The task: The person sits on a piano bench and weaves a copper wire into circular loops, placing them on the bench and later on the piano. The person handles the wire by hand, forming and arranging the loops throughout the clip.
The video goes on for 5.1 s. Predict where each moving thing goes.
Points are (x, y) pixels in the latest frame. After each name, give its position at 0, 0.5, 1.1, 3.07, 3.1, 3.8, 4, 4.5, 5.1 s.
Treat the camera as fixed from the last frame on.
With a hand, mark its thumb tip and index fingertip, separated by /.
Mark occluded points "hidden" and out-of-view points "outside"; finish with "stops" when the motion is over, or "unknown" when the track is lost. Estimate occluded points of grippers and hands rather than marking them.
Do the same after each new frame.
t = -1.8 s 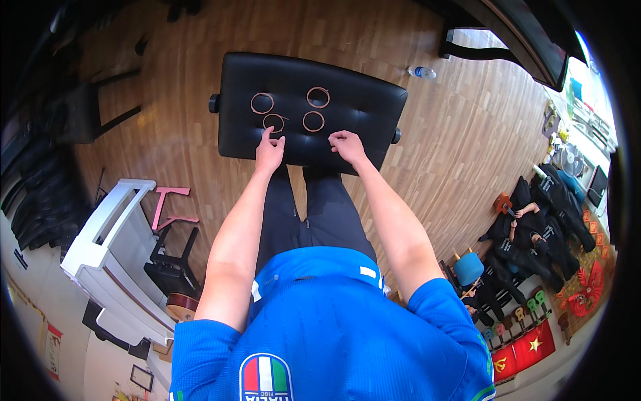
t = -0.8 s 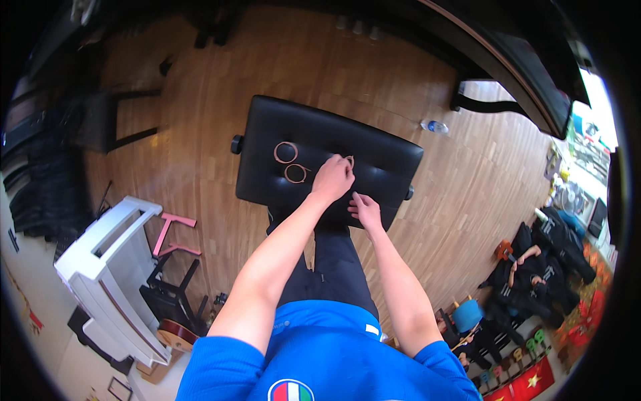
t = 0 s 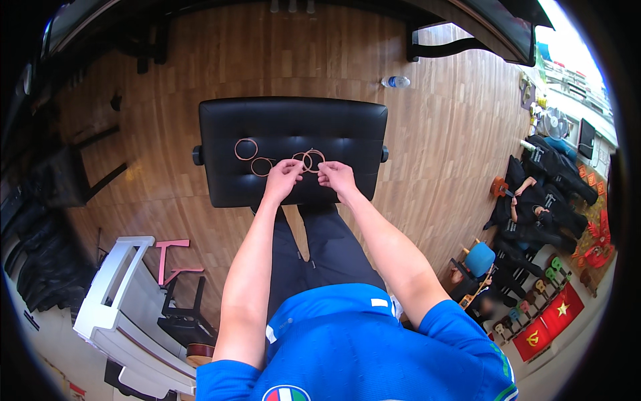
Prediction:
copper wire coil: (245, 149) (245, 149) (246, 150) (275, 189) (275, 191) (267, 191) (267, 183) (286, 185) (305, 200)
copper wire coil: (261, 167) (259, 166) (274, 158) (274, 158) (274, 158) hidden hidden hidden hidden
copper wire coil: (314, 160) (316, 140) stops
left hand: (299, 163)/(298, 164) (252, 168)/(248, 171) (246, 156)/(247, 163) (268, 177)/(268, 172) (267, 177)/(266, 171) (258, 183)/(265, 175) (257, 181)/(256, 176) (275, 173)/(272, 162) (297, 174)/(296, 162)
right hand: (320, 163)/(318, 166) (317, 165)/(319, 166) (317, 164)/(317, 165) (285, 182)/(281, 183) (283, 184)/(279, 185) (287, 176)/(280, 174) (285, 176)/(278, 175) (294, 185)/(285, 182) (309, 194)/(300, 186)

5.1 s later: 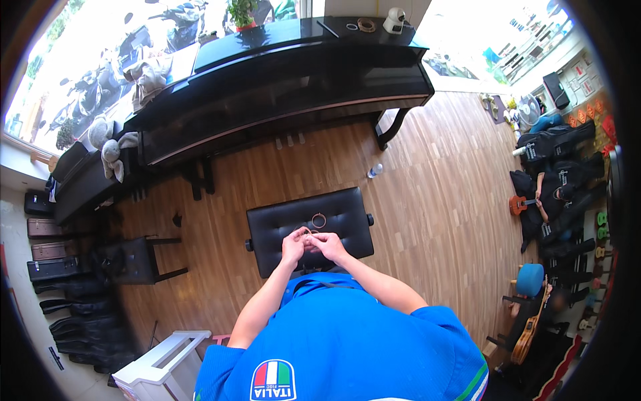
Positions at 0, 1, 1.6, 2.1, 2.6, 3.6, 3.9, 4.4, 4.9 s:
copper wire coil: (307, 240) (309, 235) (310, 225) (309, 221) (305, 223) (308, 230) (306, 229) (310, 231) (312, 230)
left hand: (305, 234)/(305, 230) (306, 227)/(310, 226) (302, 223)/(306, 221) (296, 217)/(304, 219) (289, 216)/(295, 219) (301, 222)/(305, 224) (294, 221)/(300, 222) (299, 220)/(304, 222) (301, 223)/(308, 225)
right hand: (310, 238)/(306, 238) (318, 228)/(321, 227) (319, 224)/(318, 229) (318, 216)/(309, 220) (316, 217)/(323, 218) (309, 228)/(310, 224) (314, 224)/(306, 226) (312, 231)/(306, 231) (313, 233)/(313, 235)

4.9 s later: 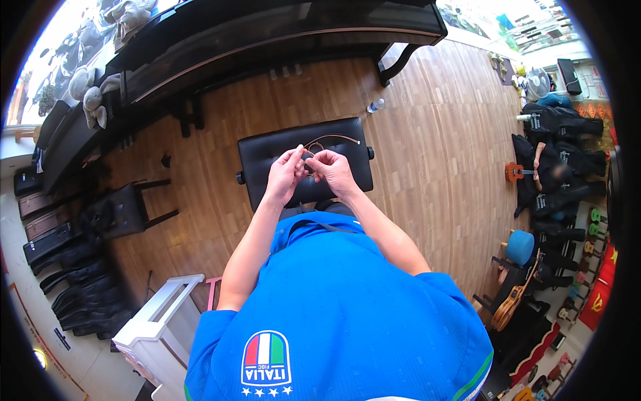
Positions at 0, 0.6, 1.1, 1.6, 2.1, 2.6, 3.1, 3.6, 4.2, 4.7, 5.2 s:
copper wire coil: (309, 155) (312, 163) (314, 171) (315, 155) (324, 159) (316, 154) (304, 148) (288, 179) (276, 155) (271, 143) (287, 164)
left hand: (298, 148)/(306, 151) (287, 147)/(306, 150) (294, 155)/(309, 155) (275, 150)/(302, 143) (304, 163)/(308, 159) (307, 168)/(318, 173) (274, 166)/(286, 173) (209, 175)/(219, 169) (209, 194)/(213, 191) (246, 196)/(249, 197) (273, 204)/(275, 205)
right hand: (311, 159)/(311, 162) (321, 153)/(320, 155) (320, 154)/(314, 160) (340, 149)/(340, 148) (367, 144)/(358, 148) (381, 138)/(352, 142) (327, 154)/(322, 156) (370, 126)/(353, 132) (374, 127)/(368, 131) (325, 109)/(326, 114) (308, 104)/(315, 95)

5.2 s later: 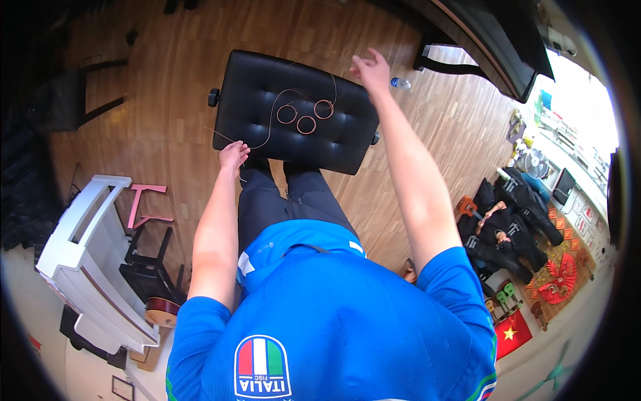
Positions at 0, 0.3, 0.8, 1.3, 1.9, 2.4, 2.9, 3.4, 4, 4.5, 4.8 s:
copper wire coil: (277, 100) (279, 101) (279, 119) (273, 114) (286, 114) (199, 123) (412, 189) (381, 172) (343, 178) (174, 238) (460, 214)
left hand: (240, 141)/(242, 141) (246, 133)/(248, 135) (241, 127)/(246, 128) (240, 120)/(244, 117) (264, 120)/(279, 113) (343, 203)/(339, 187) (384, 190)/(381, 169) (385, 206)/(381, 188) (367, 237)/(358, 220) (365, 248)/(358, 233) (403, 196)/(396, 190)
right hand: (354, 58)/(366, 50) (343, 128)/(348, 119) (340, 181)/(342, 178) (323, 170)/(325, 167) (351, 147)/(358, 138) (364, 183)/(345, 168) (437, 206)/(412, 214) (476, 202)/(453, 189) (403, 198)/(403, 170) (366, 245)/(343, 237) (483, 236)/(478, 245)

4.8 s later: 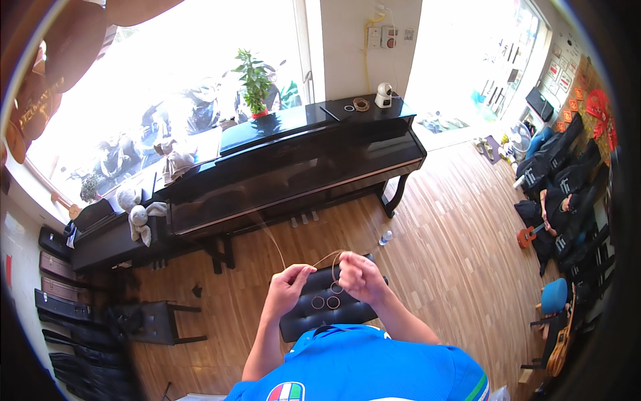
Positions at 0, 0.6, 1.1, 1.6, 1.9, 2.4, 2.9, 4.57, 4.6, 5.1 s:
copper wire coil: (334, 259) (322, 283) (331, 267) (323, 292) (328, 275) (321, 277) (317, 271) (318, 278) stops
left hand: (309, 271)/(313, 273) (320, 294)/(320, 291) (322, 273)/(324, 270) (317, 295)/(318, 293) (309, 274)/(312, 272) (322, 288)/(318, 285) (313, 271)/(313, 270) (314, 274)/(316, 273) (313, 272)/(316, 272) (307, 269)/(312, 269)
right hand: (355, 254)/(341, 258) (325, 290)/(318, 290) (356, 252)/(339, 249) (327, 293)/(322, 300) (344, 269)/(329, 274) (324, 280)/(324, 284) (323, 273)/(320, 277) (324, 275)/(320, 272) (323, 274)/(320, 270) (325, 273)/(320, 264)

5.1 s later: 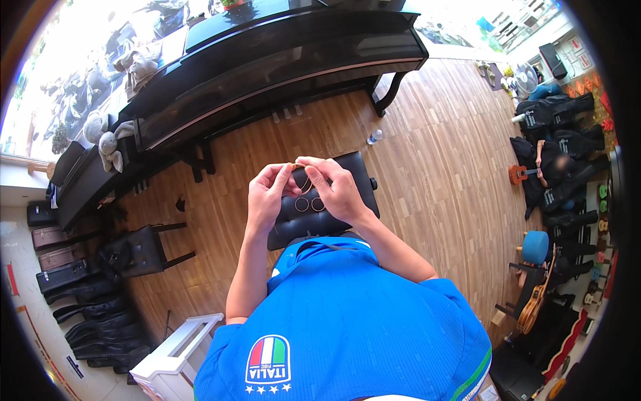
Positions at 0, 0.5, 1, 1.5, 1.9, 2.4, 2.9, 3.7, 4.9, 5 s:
copper wire coil: (299, 177) (297, 176) (299, 174) (302, 178) (305, 179) (305, 176) (307, 173) (311, 162) (307, 152) (309, 148)
left hand: (287, 166)/(293, 167) (286, 166)/(291, 162) (288, 162)/(293, 160) (291, 166)/(296, 163) (298, 169)/(303, 165) (298, 168)/(301, 163) (298, 165)/(300, 161) (294, 166)/(300, 159) (310, 166)/(304, 146) (307, 164)/(301, 144)
right hand: (309, 171)/(303, 160) (315, 173)/(308, 161) (312, 175)/(319, 155) (342, 155)/(305, 180) (334, 178)/(307, 189) (313, 173)/(307, 168) (317, 170)/(319, 170) (329, 156)/(321, 160) (320, 149)/(318, 146) (322, 148)/(320, 144)

